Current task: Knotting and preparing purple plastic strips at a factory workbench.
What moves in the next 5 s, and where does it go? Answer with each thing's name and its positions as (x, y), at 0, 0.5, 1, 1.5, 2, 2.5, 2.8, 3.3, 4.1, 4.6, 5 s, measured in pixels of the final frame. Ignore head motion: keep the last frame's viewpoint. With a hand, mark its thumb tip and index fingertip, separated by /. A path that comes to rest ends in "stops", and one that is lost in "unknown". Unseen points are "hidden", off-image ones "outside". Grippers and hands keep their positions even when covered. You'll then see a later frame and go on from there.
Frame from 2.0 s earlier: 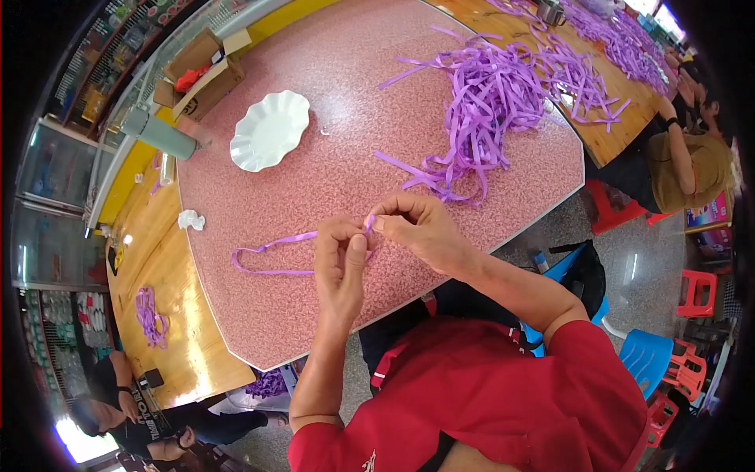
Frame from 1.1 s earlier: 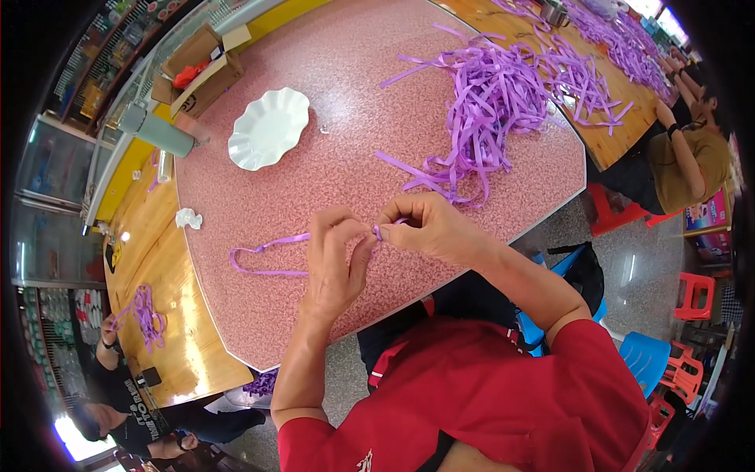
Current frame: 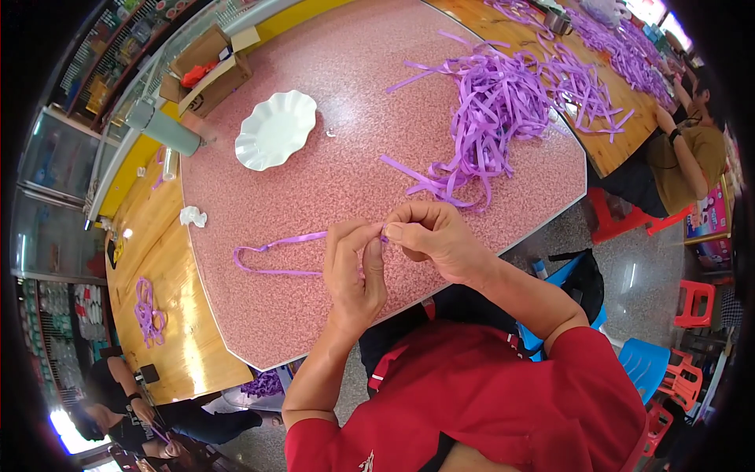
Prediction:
purple plastic strip: (385, 237) (383, 230) (381, 223) (390, 232) (399, 239) (401, 240) (399, 242) (401, 243) (402, 266) (502, 167) (470, 183)
left hand: (377, 237)/(376, 226) (377, 238)/(375, 229) (378, 240)/(367, 229) (384, 245)/(378, 234) (392, 247)/(387, 240) (395, 249)/(389, 241) (395, 249)/(389, 240) (396, 249)/(392, 241) (388, 274)/(388, 260) (421, 199)/(420, 187) (326, 228)/(328, 224)
right hand: (389, 230)/(387, 239) (389, 225)/(385, 230) (389, 221)/(383, 228) (404, 239)/(398, 229) (411, 244)/(410, 237) (412, 249)/(407, 238) (412, 248)/(408, 239) (410, 245)/(409, 240) (415, 264)/(424, 260) (635, 130)/(620, 139) (615, 137)/(607, 131)

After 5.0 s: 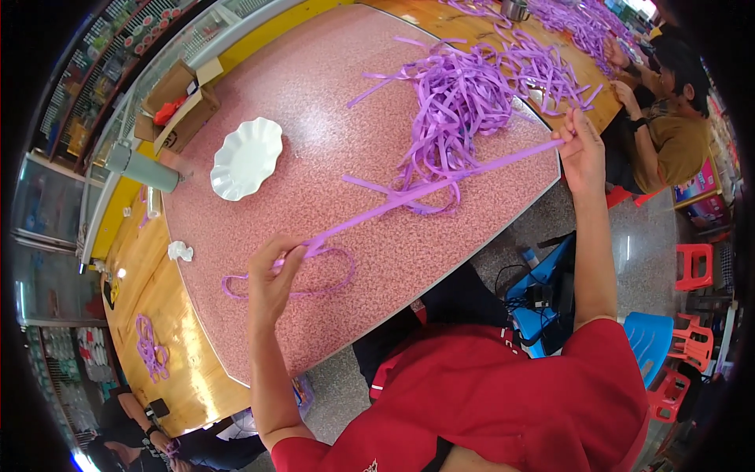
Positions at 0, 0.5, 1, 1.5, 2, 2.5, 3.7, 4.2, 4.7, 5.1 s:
purple plastic strip: (434, 186) (384, 217) (331, 276) (340, 275) (340, 278) (327, 284) (337, 282) (320, 270) (330, 267) (342, 280)
left hand: (302, 250)/(304, 245) (331, 272)/(334, 267) (294, 295)/(299, 289) (305, 289)/(317, 276) (316, 289)/(323, 289) (318, 286)/(326, 282) (315, 289)/(328, 290) (313, 287)/(314, 284) (328, 277)/(324, 273) (332, 274)/(341, 278)
right hand: (581, 114)/(571, 110) (402, 203)/(390, 165) (351, 270)/(354, 274) (357, 270)/(363, 275) (340, 292)/(322, 277) (342, 284)/(333, 276) (354, 276)/(354, 270) (342, 273)/(342, 269) (338, 268)/(341, 271) (356, 278)/(350, 275)

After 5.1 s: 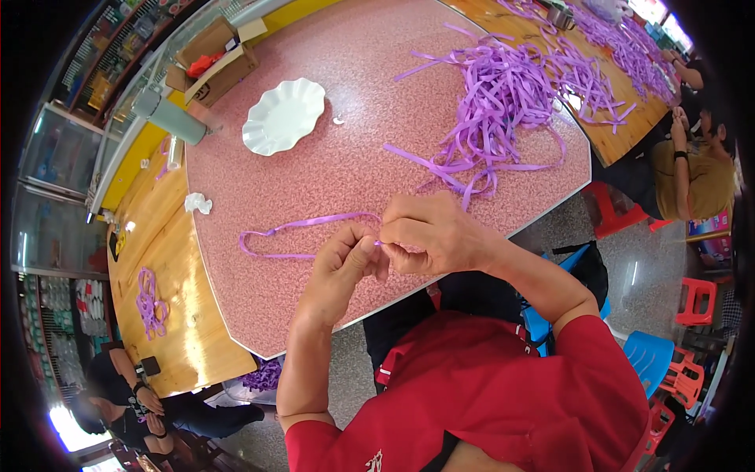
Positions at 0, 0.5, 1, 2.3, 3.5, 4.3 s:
purple plastic strip: (379, 243) (379, 242) (380, 242) (377, 237) (385, 228) (388, 231)
left hand: (369, 236)/(376, 242) (375, 233)/(381, 238) (370, 226)/(378, 234) (375, 240)/(374, 238) (375, 234)/(368, 226) (385, 235)/(381, 230)

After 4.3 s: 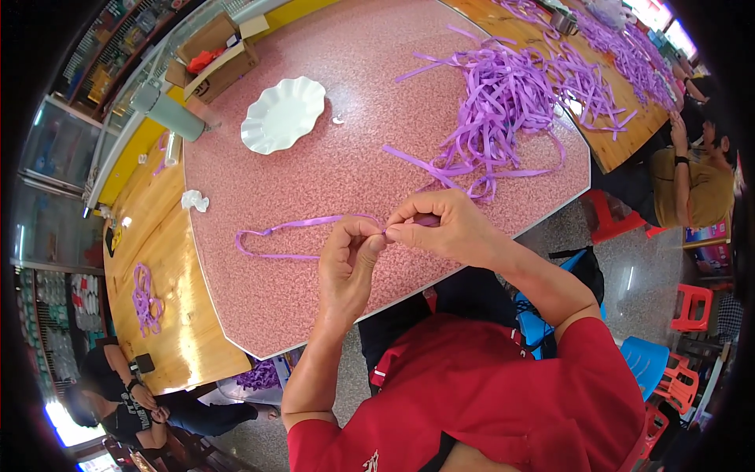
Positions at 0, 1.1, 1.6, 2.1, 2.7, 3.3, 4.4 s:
purple plastic strip: (386, 234) (357, 256) (427, 235) (448, 243) (434, 247) (424, 206) (422, 200)
left hand: (382, 238)/(378, 233) (319, 258)/(325, 257) (365, 248)/(364, 216) (395, 244)/(408, 225) (424, 259)/(440, 226) (245, 243)/(252, 246) (246, 241)/(252, 236)
right hand: (395, 236)/(392, 232) (388, 250)/(385, 243) (456, 230)/(453, 216) (462, 226)/(456, 211) (442, 250)/(439, 240) (500, 201)/(493, 201) (540, 177)/(528, 166)

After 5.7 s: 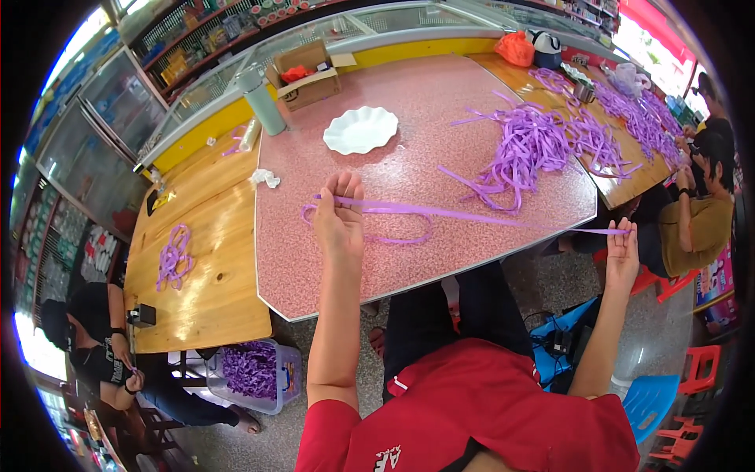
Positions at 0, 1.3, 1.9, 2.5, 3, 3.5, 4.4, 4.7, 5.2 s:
purple plastic strip: (478, 218) (510, 261) (505, 260) (508, 254) (510, 248) (392, 276) (313, 241) stops
purple plastic strip: (462, 181) (462, 181) (462, 181) (462, 181) (462, 181) (469, 185) (473, 183) (457, 212) (453, 214)
left hand: (319, 188)/(337, 174) (488, 234)/(487, 223) (488, 245)/(487, 236) (496, 242)/(493, 235) (502, 241)/(498, 235) (328, 205)/(331, 201) (421, 194)/(422, 197) (436, 200)/(436, 216) (451, 209)/(448, 201)
right hand: (636, 233)/(632, 222) (511, 227)/(508, 216) (502, 243)/(499, 231) (506, 241)/(503, 226) (510, 241)/(510, 228) (496, 191)/(492, 187) (445, 199)/(446, 196) (459, 208)/(459, 201) (463, 214)/(462, 215)

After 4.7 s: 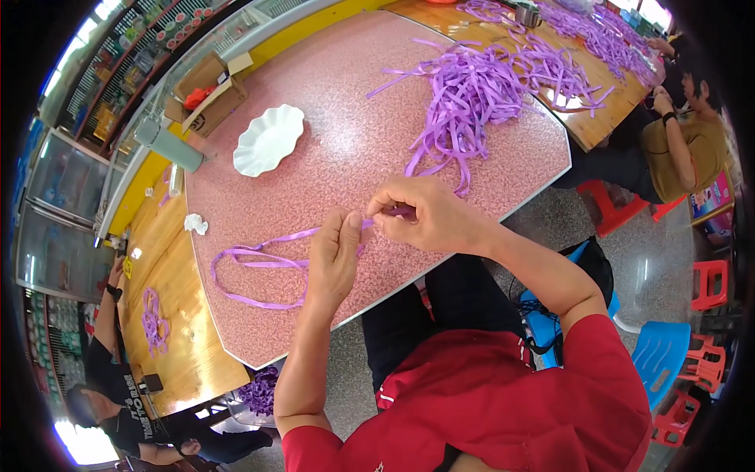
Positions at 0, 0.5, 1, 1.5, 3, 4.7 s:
purple plastic strip: (389, 214) (385, 218) (395, 218) (410, 213) (393, 230) (396, 234)
left hand: (353, 215)/(362, 230) (372, 224)/(367, 214) (361, 218)/(372, 228) (383, 234)/(375, 207) (380, 234)/(380, 233) (381, 246)/(380, 245)
right hand: (380, 223)/(379, 213) (387, 229)/(388, 228) (392, 231)/(383, 212) (398, 222)/(395, 212) (406, 231)/(401, 223) (397, 234)/(392, 238)

